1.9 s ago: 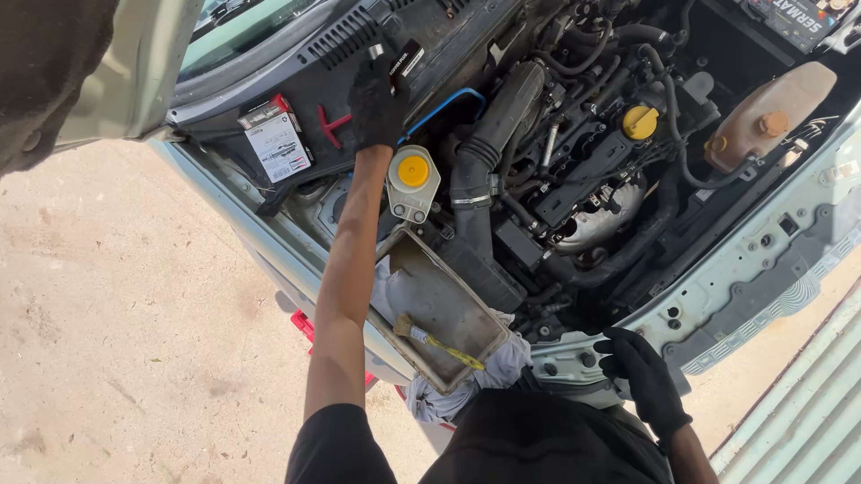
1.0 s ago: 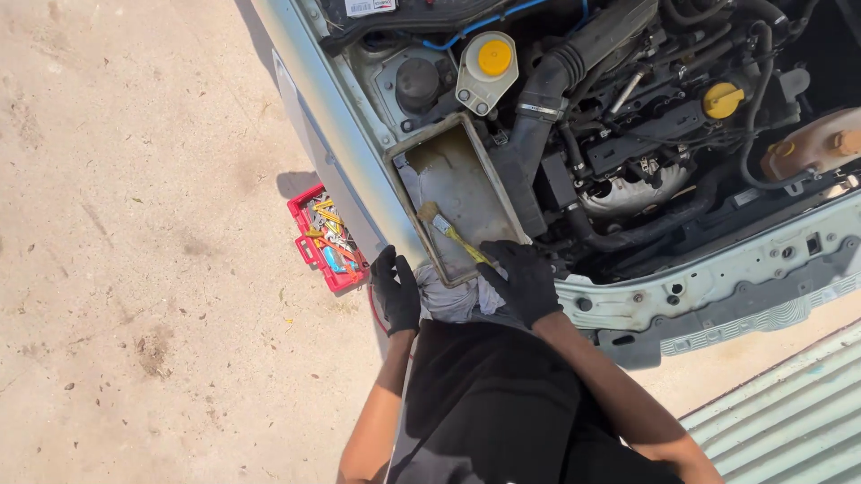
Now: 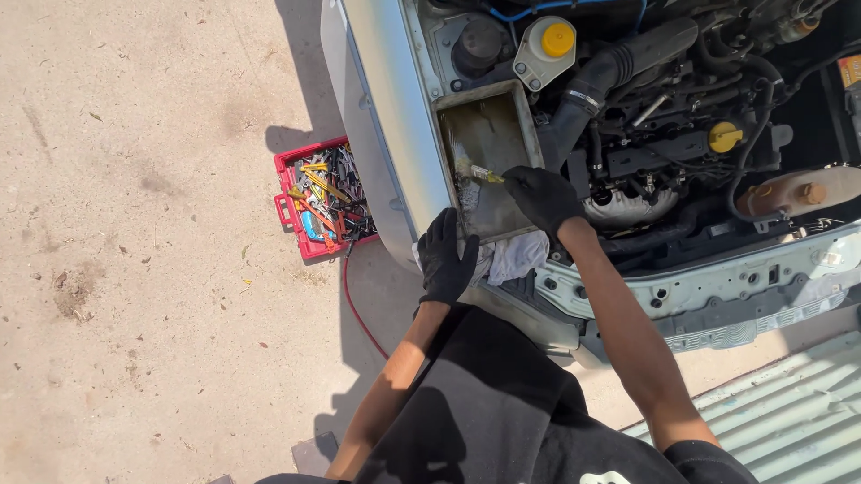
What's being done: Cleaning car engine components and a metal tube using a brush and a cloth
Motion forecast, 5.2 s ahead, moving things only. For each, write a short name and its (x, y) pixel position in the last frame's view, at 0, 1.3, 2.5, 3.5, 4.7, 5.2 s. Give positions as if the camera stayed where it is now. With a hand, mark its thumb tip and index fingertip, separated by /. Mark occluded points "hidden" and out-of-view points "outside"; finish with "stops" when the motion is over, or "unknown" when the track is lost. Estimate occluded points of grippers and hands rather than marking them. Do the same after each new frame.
yellow-handled brush: (487, 175) (531, 213) (566, 222) (689, 240) (711, 217) (702, 211)
metal tube on a black cable: (650, 110) (650, 110) (650, 110) (650, 110) (632, 103) (625, 180)
left hand: (476, 239)/(452, 209) (483, 272)/(478, 248) (530, 283)/(534, 264) (608, 260)/(583, 246) (624, 118)/(621, 107) (655, 194)/(634, 195)
right hand: (506, 180)/(505, 174) (522, 209)/(533, 197) (581, 220)/(573, 227) (704, 228)/(691, 230) (718, 206)/(707, 209) (711, 207)/(700, 206)

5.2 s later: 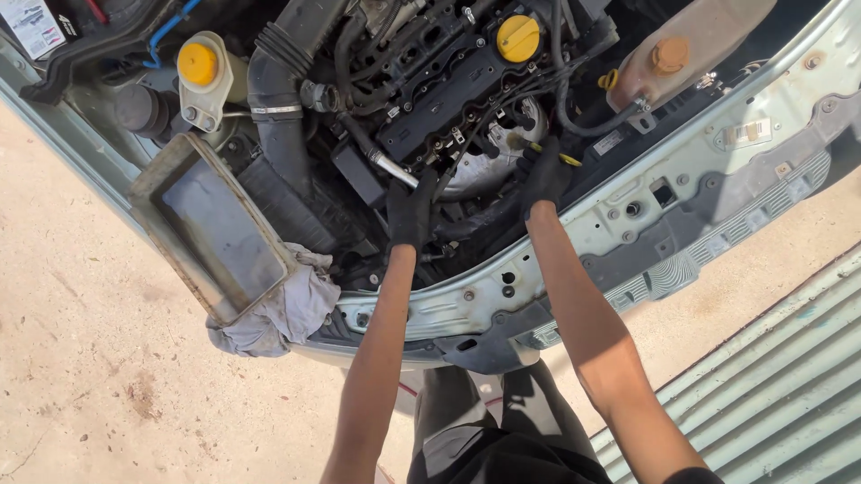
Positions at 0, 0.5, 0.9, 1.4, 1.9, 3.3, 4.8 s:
yellow-handled brush: (541, 149) (534, 146) (521, 148) (518, 136) (509, 145) (498, 140) (456, 56)
metal tube on a black cable: (393, 168) (385, 150) (375, 130) (375, 118) (377, 123) (381, 111) (392, 152)
left hand: (439, 168)/(427, 176) (422, 151)/(413, 176) (411, 128)/(402, 146) (409, 124)/(403, 136) (412, 128)/(406, 139) (415, 117)/(410, 121) (420, 164)/(414, 171)
right hand: (544, 142)/(533, 145) (534, 131)/(522, 133) (520, 132)/(513, 132) (513, 122)/(509, 128) (507, 136)/(502, 141) (503, 124)/(506, 128) (473, 54)/(478, 55)

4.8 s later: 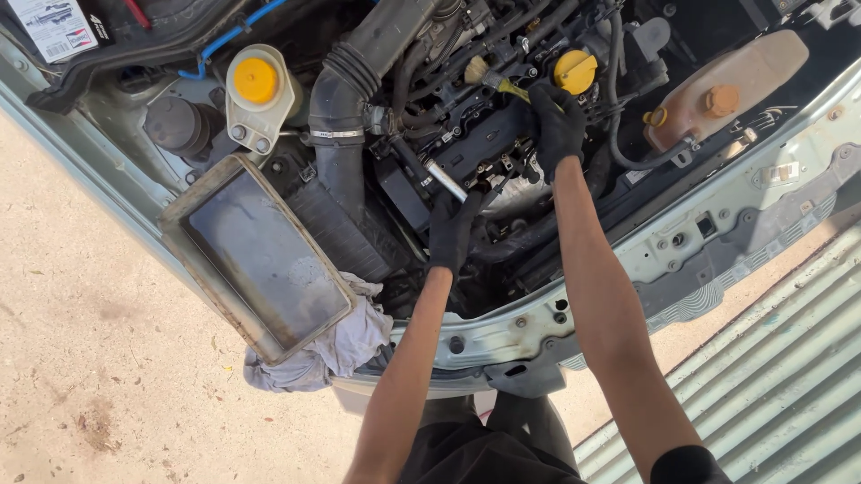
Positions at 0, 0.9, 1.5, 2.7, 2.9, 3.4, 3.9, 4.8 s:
rectangular metal tray: (257, 258) (257, 258) (262, 259) (245, 242) (237, 239) (247, 238) stops
light grey cloth: (330, 344) (330, 344) (330, 344) (330, 344) (330, 344) (311, 346) (319, 328) (370, 455)
metal tube on a black cable: (445, 180) (484, 219) (501, 211) (493, 208) (493, 208) (491, 214) (493, 215) (502, 214)
left hand: (477, 194)/(468, 200) (498, 232)/(491, 221) (297, 336)/(300, 353) (286, 331)/(283, 339) (290, 331)/(291, 330) (377, 327)/(311, 336) (354, 342)/(327, 337) outside
right hand: (534, 88)/(538, 89) (521, 210)/(518, 202) (529, 212)/(520, 210) (521, 207)/(514, 205) (526, 208)/(519, 207) (521, 214)/(514, 214) (523, 213)/(515, 212) (533, 213)/(527, 217)

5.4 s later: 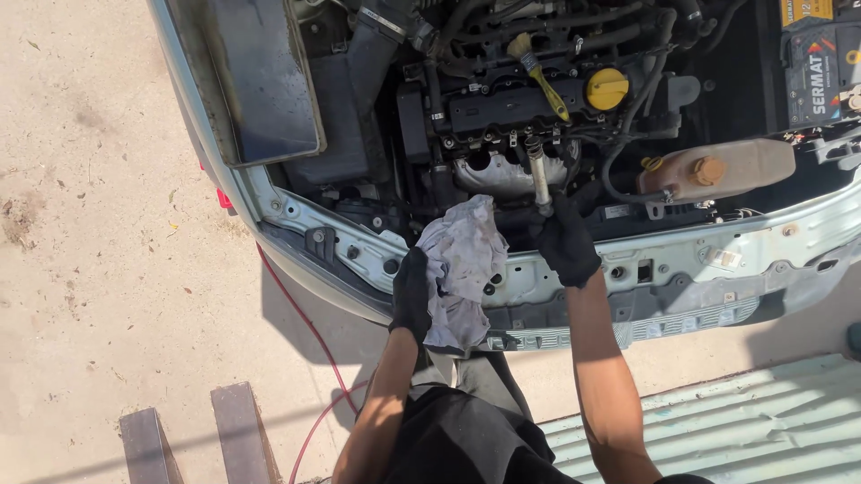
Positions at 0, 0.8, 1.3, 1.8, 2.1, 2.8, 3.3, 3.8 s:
light grey cloth: (460, 269) (472, 280) (493, 248) (469, 230) (470, 216) (480, 176) (486, 164) (484, 181)
metal tube on a black cable: (540, 177) (506, 183) (526, 186) (497, 165) (473, 162) (464, 170) (461, 161) (467, 177)
left hand: (429, 255)/(426, 247) (537, 294)/(510, 276) (454, 211)/(451, 210) (517, 177)/(505, 169) (485, 165)/(484, 168) (489, 186)/(476, 178) (481, 158)/(472, 161) (495, 186)/(485, 190)
right hand: (559, 203)/(550, 203) (521, 214)/(517, 206) (537, 211)/(529, 209) (516, 202)/(514, 198) (500, 195)/(499, 191) (496, 204)/(498, 209) (498, 192)/(488, 193) (496, 198)/(478, 210)

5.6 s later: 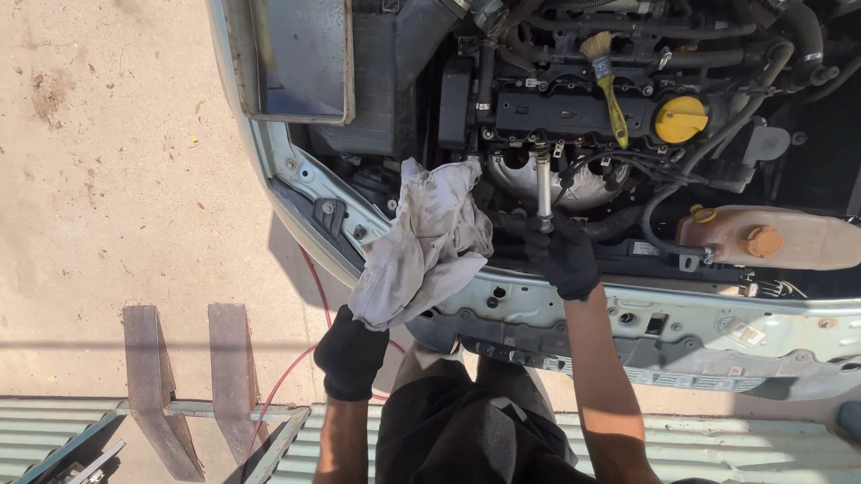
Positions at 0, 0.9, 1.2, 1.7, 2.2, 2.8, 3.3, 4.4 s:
yellow-handled brush: (607, 87) (607, 87) (607, 87) (599, 81) (628, 85) (617, 172) (519, 322) (472, 390)
light grey cloth: (424, 242) (458, 284) (452, 300) (452, 300) (452, 300) (452, 300) (440, 322) (418, 364)
metal tube on a black cable: (543, 186) (601, 204) (549, 219) (501, 206) (505, 96) (507, 77) (505, 88) (505, 88)
left hand: (369, 290)/(369, 297) (457, 341)/(453, 347) (528, 278)/(514, 242) (521, 227)/(525, 210) (496, 123)/(487, 107) (498, 113)/(487, 94) (461, 305)/(467, 289) (442, 281)/(449, 277)
right hand: (554, 216)/(540, 216) (569, 228)/(568, 228) (550, 230)/(546, 245) (598, 106)/(618, 88) (629, 120)/(644, 98) (623, 208)/(637, 187) (539, 361)/(528, 331) (491, 444)/(483, 418)

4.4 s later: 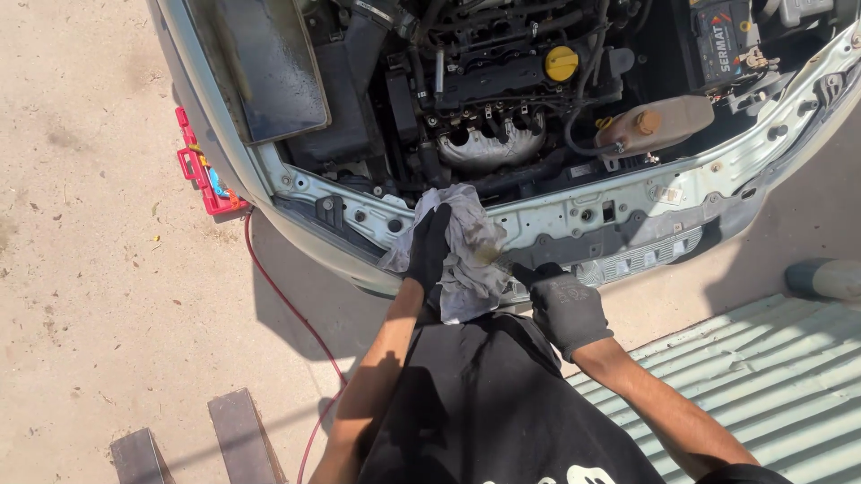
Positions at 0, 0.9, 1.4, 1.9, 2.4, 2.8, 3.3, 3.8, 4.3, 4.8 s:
yellow-handled brush: (503, 263) (485, 252) (409, 157) (305, 68) (403, 86) (464, 105) (479, 117) (486, 127) (490, 135) (492, 140)
rectangular metal tray: (266, 65) (266, 65) (266, 65) (266, 65) (263, 45) (265, 41) (272, 76) (283, 112) (287, 125) (292, 135)
light grey cloth: (457, 253) (459, 245) (444, 250) (437, 253) (442, 247) stops
left hand: (449, 205)/(452, 208) (422, 212)/(425, 222) (405, 221)/(411, 222) (383, 225)/(379, 234) (282, 122)/(288, 130) (283, 117)/(291, 127) (286, 158)/(292, 165) (303, 191)/(308, 198) (303, 200)/(308, 208) (305, 209)/(312, 217)
right hand: (533, 292)/(519, 280) (502, 278)/(498, 256) (422, 178)/(428, 163) (311, 104)/(333, 116) (407, 119)/(420, 142) (460, 136)/(468, 159) (474, 150)/(481, 167) (481, 161)/(488, 180) (484, 168)/(492, 188) (485, 171)/(494, 196)

